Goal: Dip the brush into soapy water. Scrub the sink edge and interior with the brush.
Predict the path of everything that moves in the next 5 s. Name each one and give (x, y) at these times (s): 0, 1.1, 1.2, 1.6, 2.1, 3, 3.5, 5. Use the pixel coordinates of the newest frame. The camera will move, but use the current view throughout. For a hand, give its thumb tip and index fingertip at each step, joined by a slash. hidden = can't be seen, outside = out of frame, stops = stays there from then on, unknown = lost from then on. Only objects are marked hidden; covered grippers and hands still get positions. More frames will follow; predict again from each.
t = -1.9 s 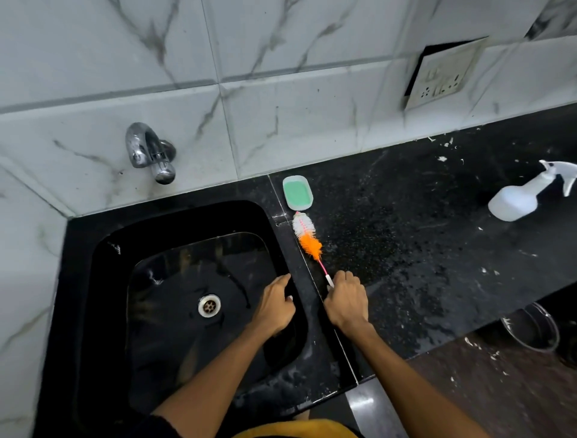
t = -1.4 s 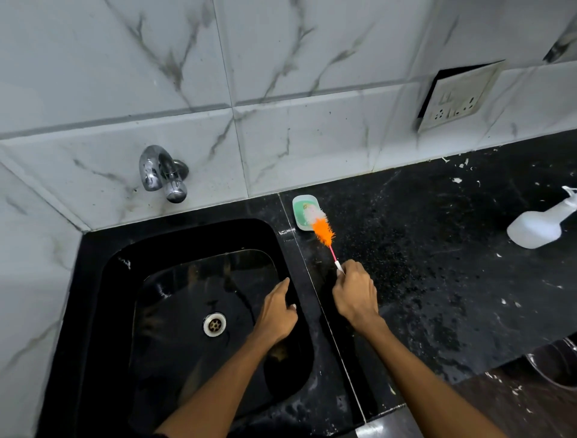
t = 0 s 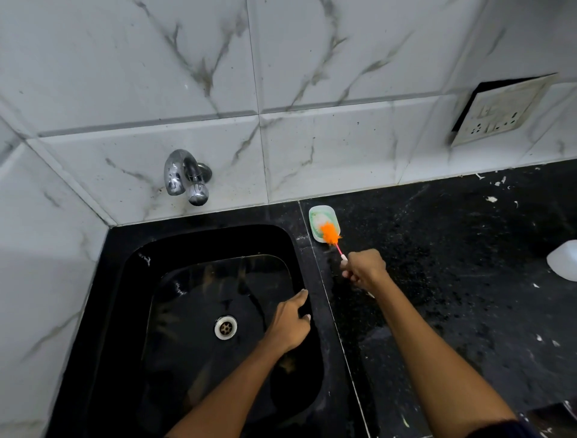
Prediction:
orange and white bottle brush: (337, 247) (336, 249) (337, 250) (336, 246) (335, 243) (335, 247) (335, 250) (141, 321)
left hand: (304, 318)/(302, 289) (307, 323)/(305, 293) (307, 323)/(306, 294) (307, 322)/(305, 293) (307, 323)/(304, 293) (305, 324)/(304, 293) (305, 323)/(305, 292) (130, 415)/(113, 388)
right hand: (349, 263)/(343, 269) (344, 269)/(330, 272) (339, 263)/(334, 270) (346, 268)/(345, 266) (352, 257)/(338, 260) (347, 268)/(344, 270) (340, 268)/(346, 266) (144, 345)/(143, 358)

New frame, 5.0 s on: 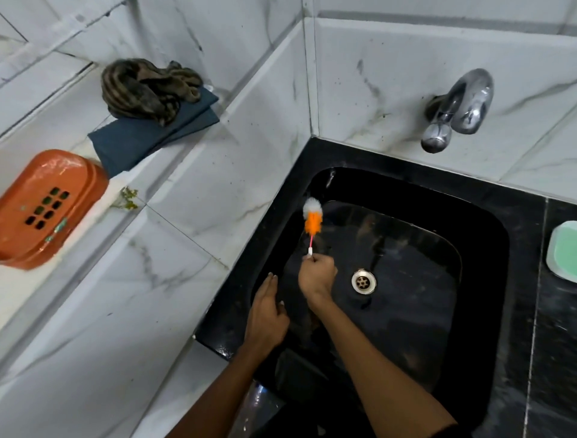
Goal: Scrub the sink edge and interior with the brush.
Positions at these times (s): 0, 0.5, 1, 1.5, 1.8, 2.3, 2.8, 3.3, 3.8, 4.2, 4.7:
orange and white bottle brush: (312, 237) (314, 237) (331, 235) (335, 208) (373, 216) (387, 223) (389, 228) (419, 229) (433, 243) (461, 252) (432, 242)
left hand: (279, 305)/(273, 276) (280, 293)/(276, 261) (284, 282)/(281, 251) (301, 244)/(297, 211) (303, 236)/(298, 206) (305, 235)/(298, 205) (303, 231)/(297, 205) (316, 224)/(309, 197) (339, 281)/(340, 251) (348, 320)/(350, 287) (352, 330)/(355, 295)
right hand: (308, 259)/(303, 269) (328, 268)/(324, 265) (350, 264)/(346, 261) (342, 235)/(339, 233) (371, 246)/(366, 244) (379, 250)/(373, 247) (384, 256)/(379, 253) (411, 259)/(406, 256) (422, 271)/(419, 265) (445, 278)/(441, 276) (430, 271)/(424, 272)

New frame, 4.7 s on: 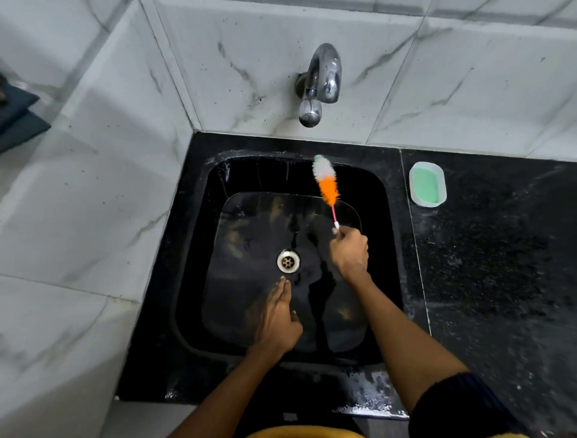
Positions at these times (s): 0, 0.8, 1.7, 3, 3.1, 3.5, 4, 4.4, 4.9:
orange and white bottle brush: (333, 207) (359, 201) (410, 232) (420, 228) (417, 253) (442, 279) (455, 348) (400, 396) (339, 403)
left hand: (290, 310)/(283, 277) (302, 316)/(297, 279) (308, 318)/(304, 280) (312, 324)/(309, 282) (312, 324)/(309, 283) (314, 325)/(312, 284) (311, 325)/(310, 285) (296, 320)/(287, 287) (266, 319)/(252, 291)
right hand: (338, 232)/(334, 235) (362, 227)/(362, 225) (434, 245)/(447, 245) (448, 243)/(456, 241) (444, 256)/(450, 252) (476, 287)/(488, 281) (490, 333)/(485, 331) (420, 392)/(421, 392) (369, 422)/(365, 416)

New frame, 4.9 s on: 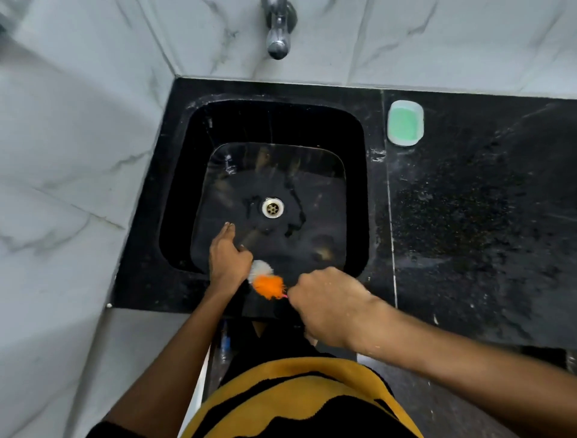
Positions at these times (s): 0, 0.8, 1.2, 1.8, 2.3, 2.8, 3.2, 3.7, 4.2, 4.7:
orange and white bottle brush: (283, 294) (231, 285) (195, 269) (224, 197) (211, 156) (216, 177) (221, 218) (221, 207) (202, 193) (200, 177)
left hand: (240, 248)/(228, 224) (180, 289)/(166, 267) (184, 285)/(164, 267) (178, 268)/(159, 252) (180, 266)/(158, 249) (180, 267)/(158, 251) (172, 272)/(156, 256) (175, 252)/(157, 231) (168, 212)/(161, 187) (172, 206)/(168, 186)
right hand: (308, 308)/(306, 305) (260, 294)/(265, 289) (223, 281)/(231, 283) (245, 217)/(243, 218) (228, 176)/(229, 180) (236, 194)/(233, 193) (244, 229)/(242, 230) (239, 223)/(239, 224) (206, 206)/(209, 215) (204, 187)/(208, 195)

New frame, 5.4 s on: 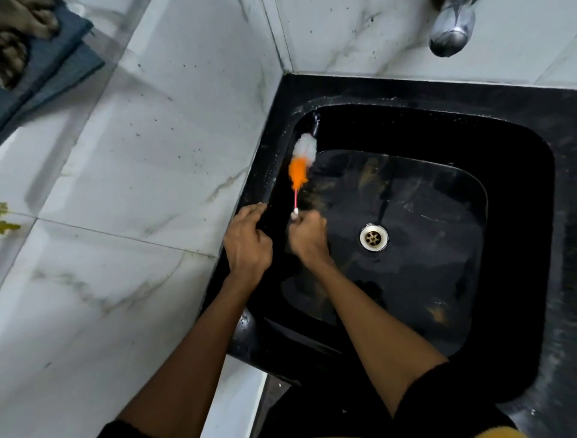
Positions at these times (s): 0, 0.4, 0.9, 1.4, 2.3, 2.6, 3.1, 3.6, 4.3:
orange and white bottle brush: (297, 191) (297, 210) (279, 257) (282, 269) (267, 273) (284, 234) (275, 270) (269, 270) (284, 307)
left hand: (254, 236)/(263, 205) (244, 237)/(260, 210) (237, 289)/(242, 255) (235, 290)/(242, 251) (236, 290)/(244, 254) (234, 293)/(243, 254) (232, 297)/(243, 254) (233, 294)/(243, 256) (237, 293)/(243, 255)
right hand: (297, 217)/(295, 229) (294, 232)/(292, 238) (280, 286)/(279, 291) (273, 282)/(274, 283) (259, 289)/(259, 285) (276, 250)/(274, 247) (275, 285)/(278, 284) (264, 303)/(266, 298) (294, 316)/(293, 307)

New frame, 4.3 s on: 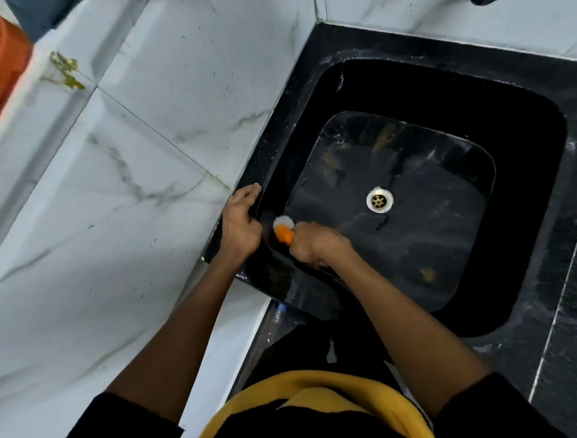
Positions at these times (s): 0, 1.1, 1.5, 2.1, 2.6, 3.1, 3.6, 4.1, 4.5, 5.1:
orange and white bottle brush: (289, 238) (293, 197) (285, 194) (331, 110) (327, 96) (373, 77) (383, 74) (345, 70) (364, 70) (436, 85)
left hand: (248, 222)/(257, 190) (247, 224)/(257, 188) (248, 223)/(257, 187) (278, 195)/(283, 158) (297, 170)/(292, 132) (302, 170)/(294, 133) (308, 171)/(295, 132) (312, 172)/(296, 133) (314, 175)/(296, 133) (343, 210)/(338, 173)
right hand: (298, 246)/(297, 241) (296, 210)/(291, 207) (281, 213)/(275, 216) (341, 116)/(343, 112) (325, 62)/(328, 62) (375, 46)/(380, 45) (381, 38)/(386, 38) (365, 47)/(365, 49) (383, 53)/(385, 54) (440, 54)/(443, 50)

